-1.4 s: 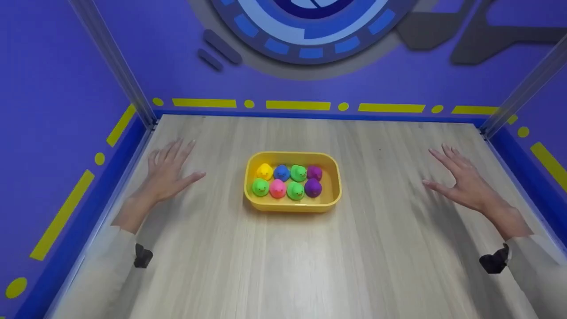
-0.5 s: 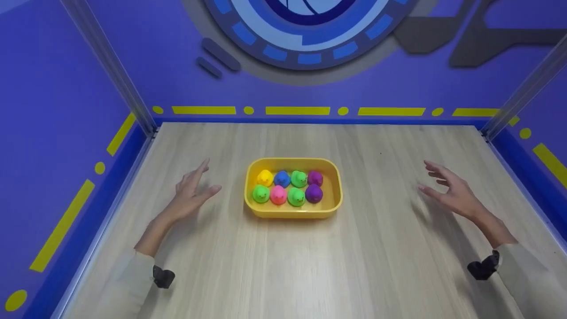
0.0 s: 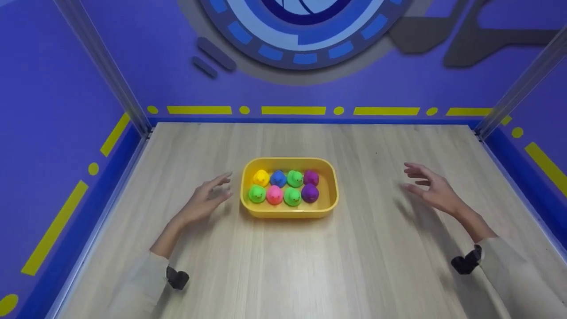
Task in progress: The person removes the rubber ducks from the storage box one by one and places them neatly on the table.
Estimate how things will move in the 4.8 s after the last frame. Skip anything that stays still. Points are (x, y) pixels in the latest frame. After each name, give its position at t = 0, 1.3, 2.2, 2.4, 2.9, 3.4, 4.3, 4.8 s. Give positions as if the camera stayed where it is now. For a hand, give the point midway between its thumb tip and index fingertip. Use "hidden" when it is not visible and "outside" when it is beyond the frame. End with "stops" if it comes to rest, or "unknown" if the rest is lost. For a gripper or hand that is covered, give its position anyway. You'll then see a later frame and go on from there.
left hand: (236, 185) (251, 185) (255, 188) stops
right hand: (406, 178) (341, 179) (319, 188) (318, 185) (319, 187) (313, 195) (311, 197) (313, 192)

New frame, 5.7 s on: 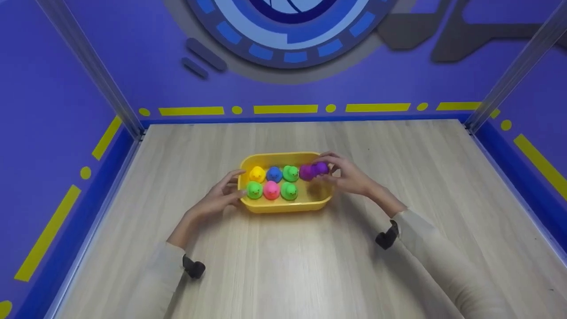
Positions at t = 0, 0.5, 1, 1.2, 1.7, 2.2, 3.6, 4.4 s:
dark purple rubber duck: (320, 168) (330, 165) (344, 163) (346, 165) (348, 170) stops
right hand: (319, 175) (330, 171) (345, 169) (347, 171) (350, 175) (349, 177) (351, 175) (346, 167)

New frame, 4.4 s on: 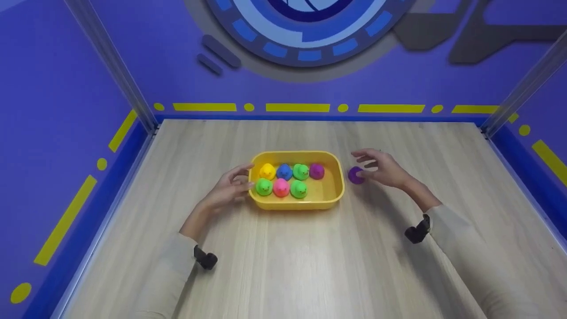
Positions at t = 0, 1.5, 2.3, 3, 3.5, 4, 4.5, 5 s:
magenta rubber duck: (316, 171) (316, 171) (316, 171) (316, 174) (315, 174) (319, 166) (322, 157) (337, 155)
right hand: (357, 167) (324, 163) (318, 179) (316, 177) (316, 179) (318, 173) (321, 165) (337, 162)

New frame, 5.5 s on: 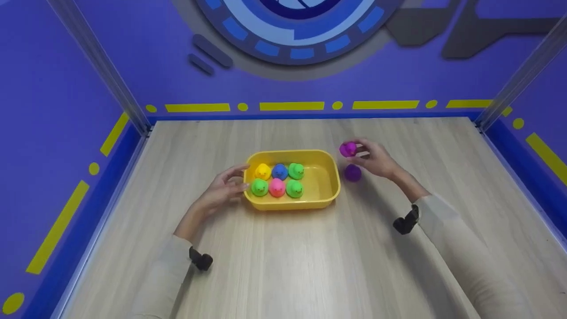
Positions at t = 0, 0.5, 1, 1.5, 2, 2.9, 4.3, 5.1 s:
magenta rubber duck: (348, 149) (366, 153) (376, 161) (375, 170) (371, 173) stops
right hand: (350, 155) (367, 158) (378, 166) (377, 174) (373, 178) (371, 179) (375, 167) (335, 171)

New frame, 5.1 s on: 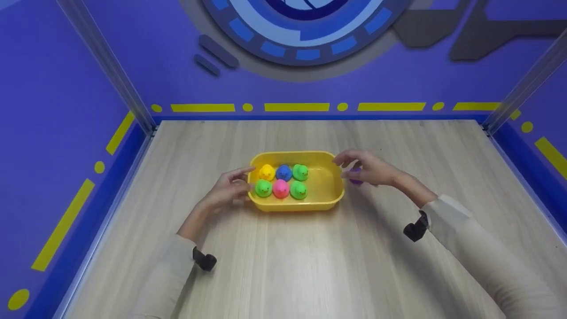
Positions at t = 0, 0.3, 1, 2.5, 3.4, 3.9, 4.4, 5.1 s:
green rubber duck: (299, 190) (299, 190) (299, 190) (306, 190) (337, 161) (356, 157) (373, 160) (390, 166)
right hand: (340, 173) (324, 176) (301, 192) (308, 196) (339, 167) (358, 163) (375, 166) (391, 171)

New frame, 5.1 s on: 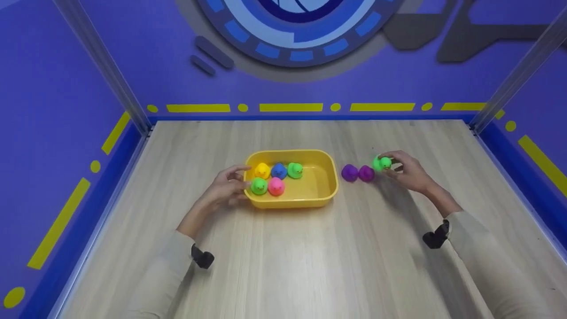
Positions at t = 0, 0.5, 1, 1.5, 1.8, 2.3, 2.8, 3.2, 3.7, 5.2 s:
green rubber duck: (382, 163) (387, 166) (390, 169) (387, 175) (387, 174) (382, 175) stops
right hand: (383, 168) (388, 170) (391, 173) (389, 178) (389, 178) (386, 178) (392, 178) (399, 171) (386, 164) (334, 159)

